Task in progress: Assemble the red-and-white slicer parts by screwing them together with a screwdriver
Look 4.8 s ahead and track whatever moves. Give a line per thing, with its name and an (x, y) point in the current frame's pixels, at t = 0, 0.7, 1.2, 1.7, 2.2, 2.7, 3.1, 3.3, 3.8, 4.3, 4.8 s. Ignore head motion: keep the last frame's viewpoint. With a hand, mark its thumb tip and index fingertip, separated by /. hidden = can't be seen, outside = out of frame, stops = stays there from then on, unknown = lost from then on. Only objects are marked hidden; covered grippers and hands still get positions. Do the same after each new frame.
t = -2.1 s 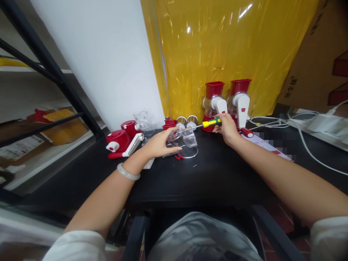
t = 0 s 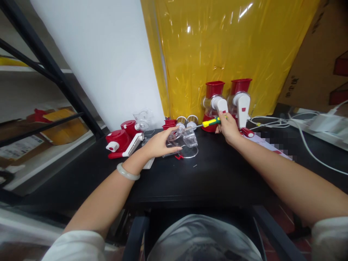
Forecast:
clear plastic slicer housing: (183, 140) (182, 140) (182, 139) (181, 134) (179, 132) (178, 131) (176, 129) (172, 123) (166, 119) stops
left hand: (180, 150)/(179, 127) (180, 149)/(180, 127) (180, 150)/(180, 127) (181, 145)/(179, 122) (178, 142)/(178, 122) (177, 140)/(178, 122) (174, 137)/(177, 122) (166, 132)/(176, 119) (159, 130)/(170, 118) stops
right hand: (218, 112)/(220, 118) (218, 111)/(220, 116) (220, 116)/(217, 116) (221, 109)/(219, 115) (222, 112)/(219, 112) (224, 107)/(222, 115) (223, 114)/(220, 113) (223, 113)/(220, 113) (223, 109)/(219, 112) (219, 114)/(217, 112) (220, 109)/(214, 116)

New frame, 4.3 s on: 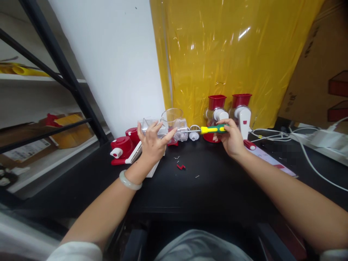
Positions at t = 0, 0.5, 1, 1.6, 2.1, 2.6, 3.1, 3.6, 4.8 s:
clear plastic slicer housing: (170, 128) (171, 128) (176, 136) (186, 146) (187, 149) stops
left hand: (162, 138)/(175, 128) (161, 138)/(176, 128) (174, 143)/(180, 130) (184, 159)/(184, 133) (186, 161)/(184, 135) (185, 160)/(185, 134) (185, 160)/(184, 134) (186, 160)/(185, 135) (186, 160)/(182, 143)

